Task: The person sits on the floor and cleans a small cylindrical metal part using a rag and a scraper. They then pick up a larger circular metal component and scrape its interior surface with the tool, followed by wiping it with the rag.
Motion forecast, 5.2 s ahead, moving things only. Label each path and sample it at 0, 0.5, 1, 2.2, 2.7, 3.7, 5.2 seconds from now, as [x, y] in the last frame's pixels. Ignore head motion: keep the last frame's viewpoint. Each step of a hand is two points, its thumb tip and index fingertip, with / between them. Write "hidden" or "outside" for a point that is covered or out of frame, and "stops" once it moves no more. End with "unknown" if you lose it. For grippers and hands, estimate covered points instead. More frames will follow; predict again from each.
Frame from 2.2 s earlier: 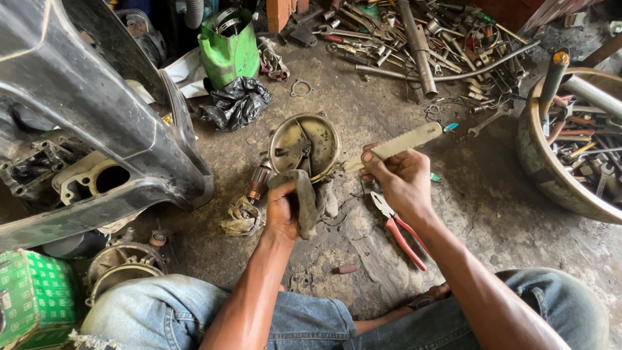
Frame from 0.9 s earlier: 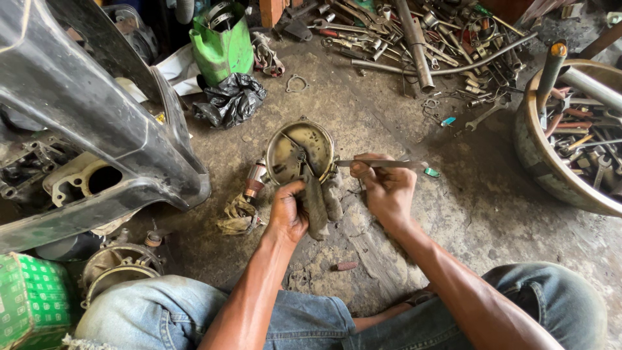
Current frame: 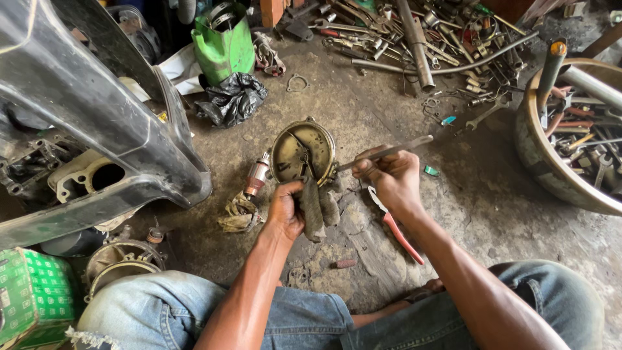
round metal engine cover: [303, 154] [305, 159] [298, 155] [286, 153] [298, 154] [302, 163] [307, 158]
flat metal scraper blade: [385, 153] [381, 158] [371, 153] [359, 172] [361, 160] [369, 172] [402, 149]
right hand: [361, 160]/[357, 160] [359, 167]/[354, 168] [359, 171]/[354, 169] [341, 183]/[340, 182] [346, 173]/[345, 176] [343, 168]/[342, 166] [373, 156]/[373, 157]

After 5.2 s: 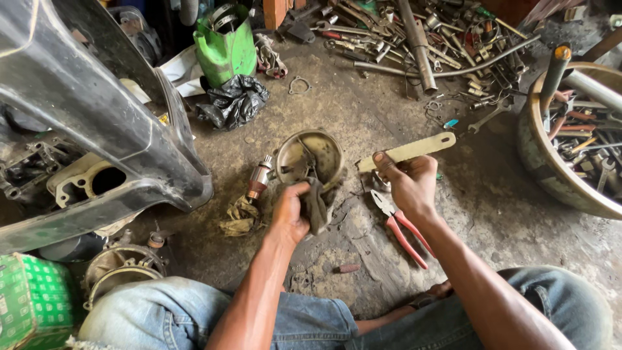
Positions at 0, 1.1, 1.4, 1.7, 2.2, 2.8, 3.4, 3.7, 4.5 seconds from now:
flat metal scraper blade: [406, 152] [373, 169] [376, 165] [402, 149] [364, 171] [407, 148] [356, 176] [378, 166] [371, 166]
left hand: [309, 185]/[318, 182] [319, 190]/[326, 194] [319, 188]/[327, 192] [311, 187]/[317, 187] [312, 192]/[316, 192] [305, 188]/[310, 187] [316, 192]/[324, 191] stops
right hand: [377, 159]/[377, 160] [362, 176]/[358, 171] [359, 175]/[356, 171] [369, 161]/[365, 160] [350, 182]/[348, 181] [373, 160]/[368, 158] [345, 188]/[340, 184] [364, 173]/[359, 175] [352, 180]/[351, 187]

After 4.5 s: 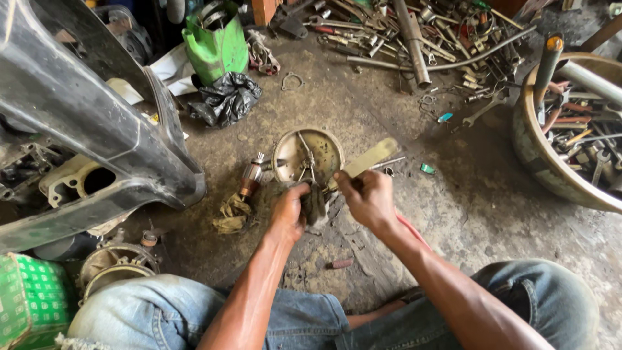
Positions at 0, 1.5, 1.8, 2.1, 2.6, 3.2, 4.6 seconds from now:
flat metal scraper blade: [363, 163] [370, 164] [355, 172] [366, 169] [376, 163] [365, 168] [349, 184]

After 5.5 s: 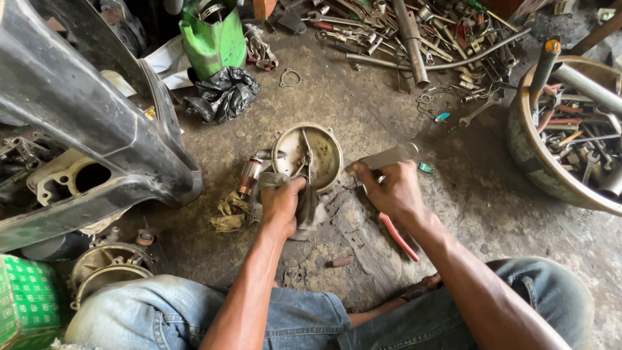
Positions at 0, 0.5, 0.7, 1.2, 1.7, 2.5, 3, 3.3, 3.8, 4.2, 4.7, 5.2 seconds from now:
round metal engine cover: [307, 158] [318, 168] [317, 168] [310, 166] [311, 167] [315, 172] [349, 198] [345, 199] [345, 201] [343, 201] [342, 197] [339, 194]
dirty grey rag: [301, 202] [307, 203] [308, 205] [305, 204] [303, 205] [293, 200] [315, 191] [310, 189] [311, 187] [311, 189] [309, 187] [316, 185]
flat metal scraper blade: [383, 159] [370, 168] [363, 176] [358, 184] [366, 173] [395, 153] [386, 147] [381, 158] [377, 158] [370, 161] [377, 144] [396, 142]
left hand: [305, 183]/[310, 188] [310, 190]/[311, 195] [310, 189]/[311, 196] [305, 187]/[302, 193] [304, 187]/[302, 192] [304, 186]/[302, 179] [323, 191]/[327, 185] [313, 184]/[325, 188] [308, 176]/[322, 190] [309, 174]/[325, 187] [306, 172]/[320, 177] [322, 183]/[324, 181]
right hand: [358, 171]/[354, 172] [350, 177]/[348, 174] [345, 186]/[343, 184] [346, 183]/[342, 186] [342, 183]/[339, 181] [369, 160]/[370, 159] [364, 158]/[362, 166] [351, 162]/[347, 162] [348, 167]/[343, 170] [344, 165]/[343, 165] [360, 154]/[353, 151] [369, 150]/[367, 156]

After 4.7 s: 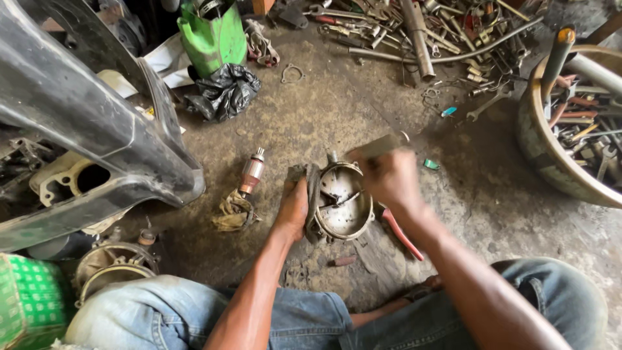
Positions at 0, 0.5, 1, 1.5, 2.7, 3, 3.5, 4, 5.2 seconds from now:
round metal engine cover: [342, 201] [339, 199] [329, 197] [329, 198] [332, 198] [328, 199] [323, 194] stops
flat metal scraper blade: [376, 149] [397, 145] [381, 159] [369, 154] [373, 149] [369, 150] [337, 200] [359, 170] [343, 173]
left hand: [306, 176]/[320, 181] [322, 188]/[324, 186] [309, 185]/[311, 195] [310, 189]/[314, 189] [321, 193]/[324, 197] [320, 190]/[323, 188] [308, 177]/[312, 192] stops
right hand: [359, 158]/[352, 156] [369, 154]/[367, 159] [359, 160]/[352, 168] [347, 168]/[342, 173] [354, 165]/[355, 174] [350, 173]/[350, 179] [330, 212]/[338, 214] [342, 184]/[334, 187] [336, 192]/[338, 193]

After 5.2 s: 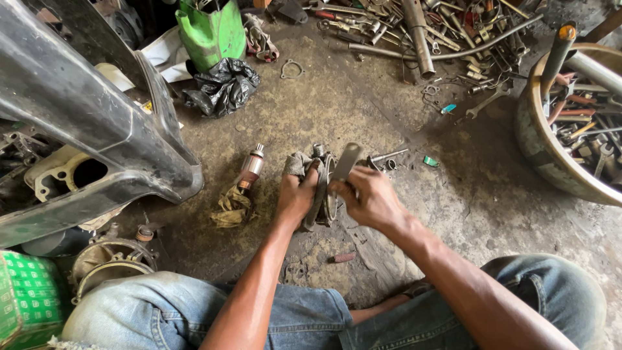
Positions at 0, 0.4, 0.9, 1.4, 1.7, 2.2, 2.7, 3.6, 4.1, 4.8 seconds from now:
dirty grey rag: [311, 179] [312, 181] [311, 181] [313, 181] [311, 183] [308, 188] [301, 190] [297, 192] [296, 195] [288, 189]
flat metal scraper blade: [343, 167] [340, 176] [341, 182] [348, 179] [351, 181] [354, 190] [354, 201] [342, 185] [346, 209] [348, 190]
left hand: [313, 172]/[315, 186] [314, 172]/[319, 182] [314, 174]/[315, 187] [315, 176]/[317, 188] [310, 176]/[315, 189] [305, 170]/[306, 188] [297, 163]/[290, 174] [293, 166]/[294, 183] [292, 168]/[293, 175] [290, 165]/[295, 180]
right hand: [336, 186]/[338, 187] [337, 185]/[337, 189] [333, 196]/[338, 196] [338, 195]/[337, 194] [341, 192]/[334, 194] [346, 193]/[333, 191] [347, 195]/[331, 196] [332, 186]/[323, 180] [337, 193]/[321, 200] [343, 202]/[328, 199]

